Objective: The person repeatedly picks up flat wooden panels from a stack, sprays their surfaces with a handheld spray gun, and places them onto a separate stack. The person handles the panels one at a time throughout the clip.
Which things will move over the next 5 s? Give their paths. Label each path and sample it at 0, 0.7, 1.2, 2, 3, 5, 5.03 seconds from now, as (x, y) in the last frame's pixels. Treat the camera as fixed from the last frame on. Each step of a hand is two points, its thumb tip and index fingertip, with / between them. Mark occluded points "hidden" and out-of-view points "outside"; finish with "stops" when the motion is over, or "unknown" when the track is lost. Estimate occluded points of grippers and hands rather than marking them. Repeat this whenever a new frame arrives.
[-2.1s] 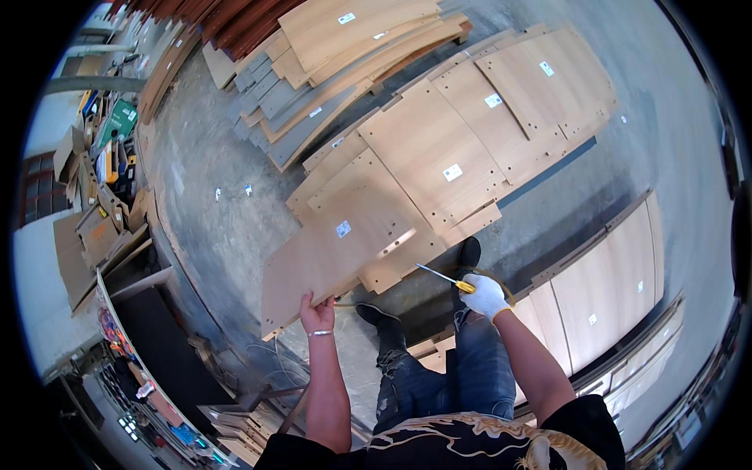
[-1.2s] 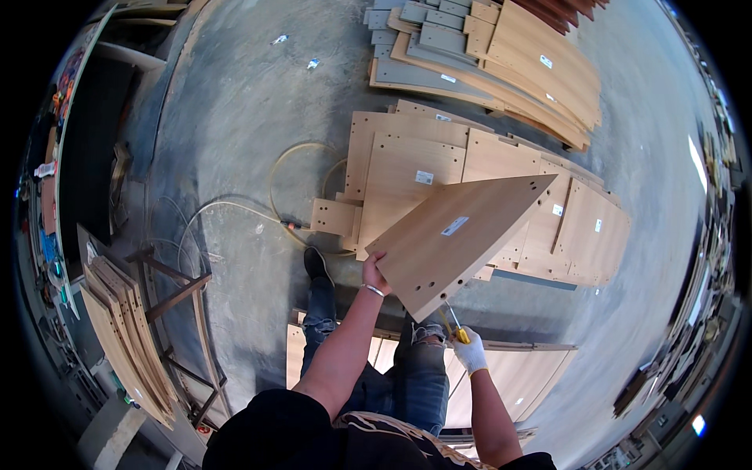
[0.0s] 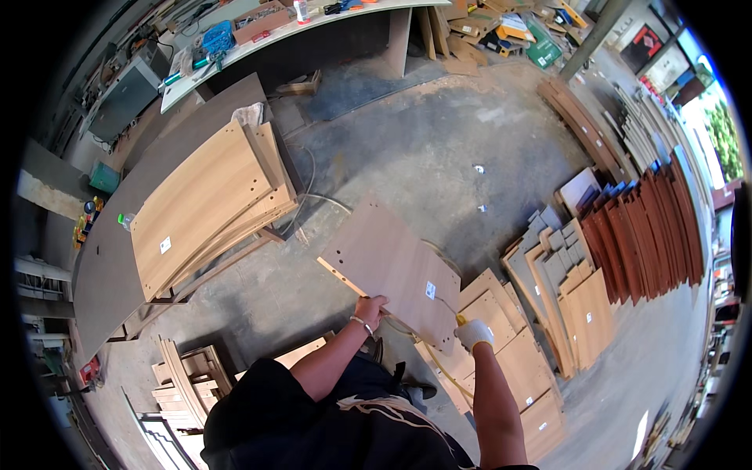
light wooden panel with label: (391, 270) (412, 280) (383, 286) (184, 206) (188, 193) hidden hidden
long light wooden panel with label: (541, 428) (541, 428) (541, 428) (541, 428) (541, 428) (514, 433) (514, 433)
yellow spray gun with hose: (462, 321) (484, 353) (523, 380) (515, 356) (479, 453) (467, 454) (467, 453)
left hand: (388, 297)/(384, 291) (409, 296)/(408, 289) (375, 307)/(373, 295) (181, 241)/(183, 239) (232, 238)/(228, 237) (479, 400)/(493, 387) (481, 399)/(496, 385)
right hand: (456, 322)/(463, 327) (481, 363)/(490, 362) (507, 389)/(510, 389) (500, 356)/(500, 356) (471, 449)/(467, 449) stops

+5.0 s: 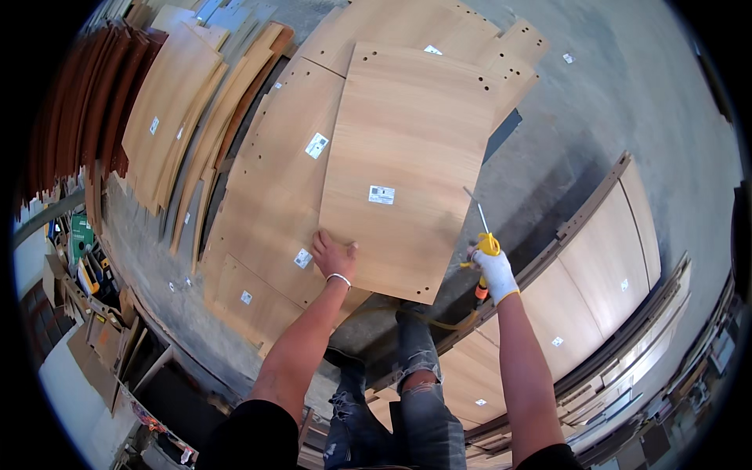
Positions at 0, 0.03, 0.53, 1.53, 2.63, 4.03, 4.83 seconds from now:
long light wooden panel with label: (403, 170) (401, 170) (354, 218) (199, 287) (156, 324) (103, 335) (113, 365)
yellow spray gun with hose: (488, 244) (487, 242) (447, 274) (398, 350) (375, 314) (349, 341) (341, 348)
left hand: (357, 248)/(324, 232) (354, 244)/(319, 230) (330, 267)/(322, 261) (221, 309)/(210, 300) (249, 305)/(236, 277) (177, 359)/(169, 350) (159, 384)/(151, 375)
right hand: (472, 254)/(469, 254) (472, 249)/(469, 245) (434, 283)/(433, 280) (383, 353)/(382, 354) (359, 324)/(360, 328) (336, 355)/(341, 355) (331, 361)/(336, 361)

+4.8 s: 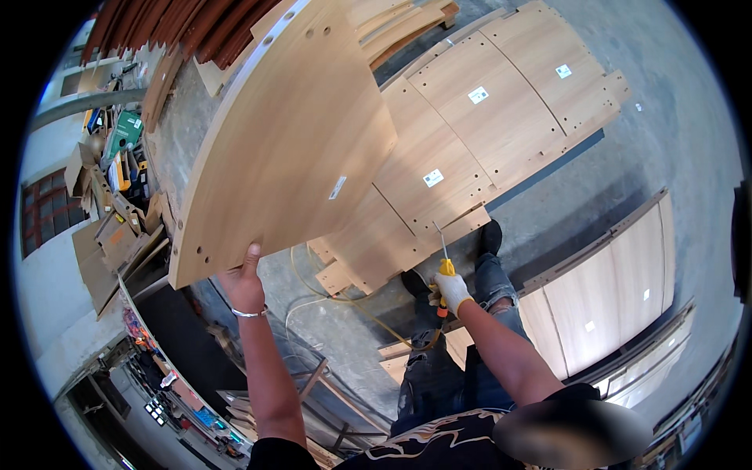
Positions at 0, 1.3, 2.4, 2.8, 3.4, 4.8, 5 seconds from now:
long light wooden panel with label: (288, 147) (304, 184) (341, 145) (393, 134) (304, 154) (285, 235) (286, 233)
yellow spray gun with hose: (447, 267) (442, 257) (446, 265) (444, 266) (476, 214) (378, 291) (375, 279)
left hand: (254, 244)/(243, 233) (245, 169)/(235, 148) (293, 221)/(284, 208) (348, 186)/(336, 171) (281, 201)/(274, 192) (281, 276)/(270, 262) (290, 269)/(282, 254)
right hand: (434, 277)/(435, 281) (430, 266)/(429, 271) (434, 273)/(434, 277) (432, 274)/(432, 278) (462, 227)/(460, 234) (378, 299)/(388, 293) (374, 289)/(384, 286)

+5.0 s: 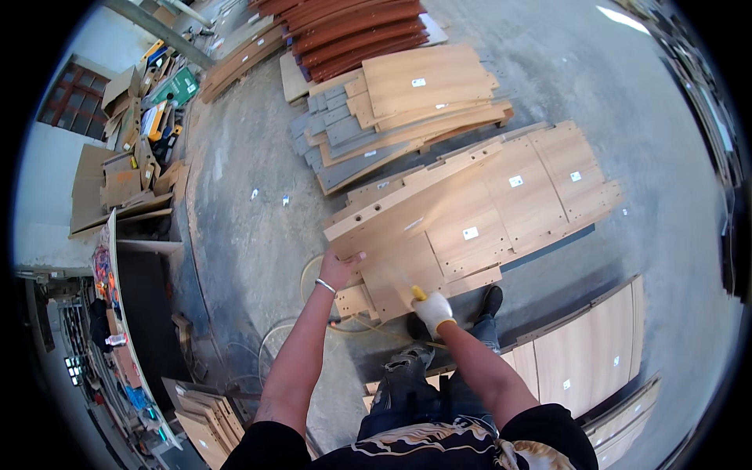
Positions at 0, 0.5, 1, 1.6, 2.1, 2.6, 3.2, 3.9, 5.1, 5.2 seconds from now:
long light wooden panel with label: (405, 211) (390, 189) (378, 253) (252, 397) (194, 463) (208, 466) (216, 458) stops
yellow spray gun with hose: (418, 294) (473, 279) (427, 316) (391, 309) (366, 289) (325, 303) (408, 303) (474, 374) (494, 291) (486, 271)
left hand: (364, 255)/(356, 242) (398, 225)/(389, 223) (340, 246)/(349, 241) (257, 389)/(259, 376) (228, 465)/(223, 460) outside (248, 462)/(250, 456) (299, 393)/(307, 393) (400, 340)/(394, 342) (383, 330)/(374, 329)
right hand: (417, 301)/(422, 303) (468, 290)/(473, 297) (428, 326)/(435, 321) (389, 325)/(392, 324) (364, 305)/(366, 302) (331, 317)/(335, 317) (405, 318)/(404, 317) (476, 386)/(476, 375) (493, 299)/(498, 301) (477, 280)/(482, 286)

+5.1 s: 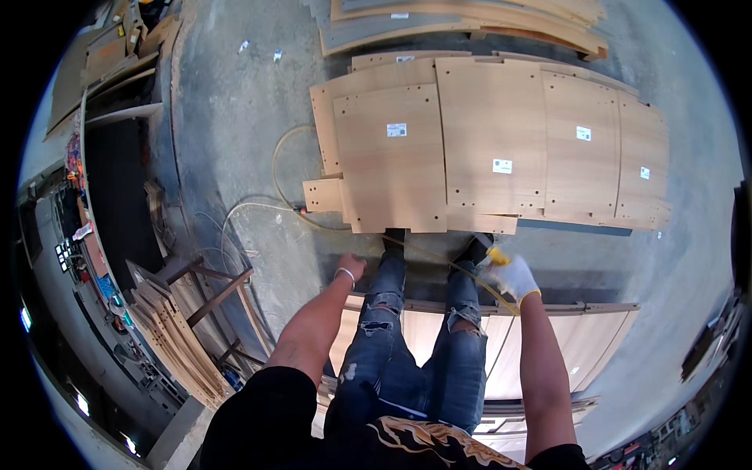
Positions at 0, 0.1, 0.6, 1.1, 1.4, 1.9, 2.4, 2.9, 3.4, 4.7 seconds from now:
short notched wooden panel with label: (392, 159) (392, 159) (383, 159) (359, 169) (320, 150) (320, 121) (325, 132) (340, 135) (381, 155) (326, 173)
yellow spray gun with hose: (497, 255) (497, 225) (444, 230) (451, 233) (442, 242) (442, 248) (440, 259) (450, 265) (492, 195) (363, 222)
left hand: (364, 260)/(358, 260) (348, 241)/(337, 237) (360, 205)/(336, 212) (330, 216)/(325, 217) (294, 211)/(293, 203) (293, 206)/(285, 198) (319, 114)/(310, 107) (288, 136)/(286, 125) (308, 185)/(310, 167) (341, 189)/(336, 181)
right hand: (491, 266)/(497, 269) (481, 233)/(485, 241) (435, 240)/(439, 245) (440, 243)/(444, 248) (433, 252)/(435, 255) (430, 254)/(432, 258) (431, 266)/(434, 266) (441, 272)/(441, 273) (474, 204)/(477, 192) (351, 231)/(356, 226)

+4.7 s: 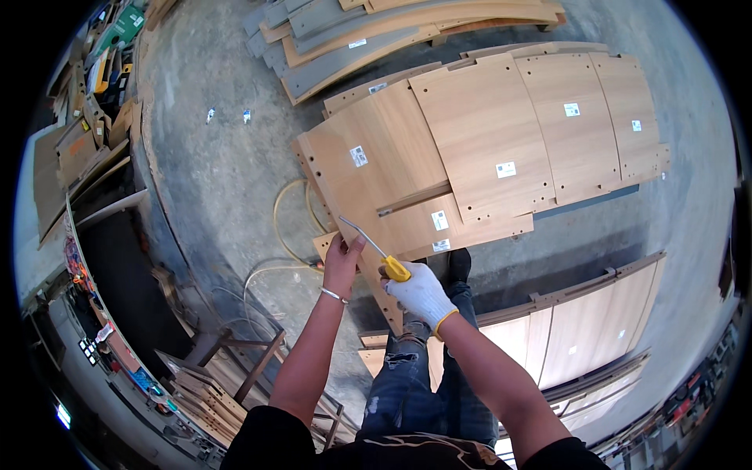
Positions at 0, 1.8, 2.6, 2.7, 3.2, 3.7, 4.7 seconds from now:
short notched wooden panel with label: (349, 235) (314, 271) (284, 333) (279, 335) (267, 444) outside (233, 436)
yellow spray gun with hose: (396, 269) (463, 345) (410, 324) (424, 271) (399, 302) (279, 299) (421, 362)
left hand: (365, 241)/(356, 231) (305, 284)/(302, 280) (273, 350)/(277, 338) (272, 362)/(275, 350) (276, 453)/(277, 446) outside (258, 441)/(247, 440)
right hand: (387, 281)/(390, 274) (468, 342)/(471, 330) (411, 328)/(427, 310) (409, 314)/(429, 300) (403, 318)/(404, 314) (297, 314)/(299, 310) (423, 375)/(425, 365)

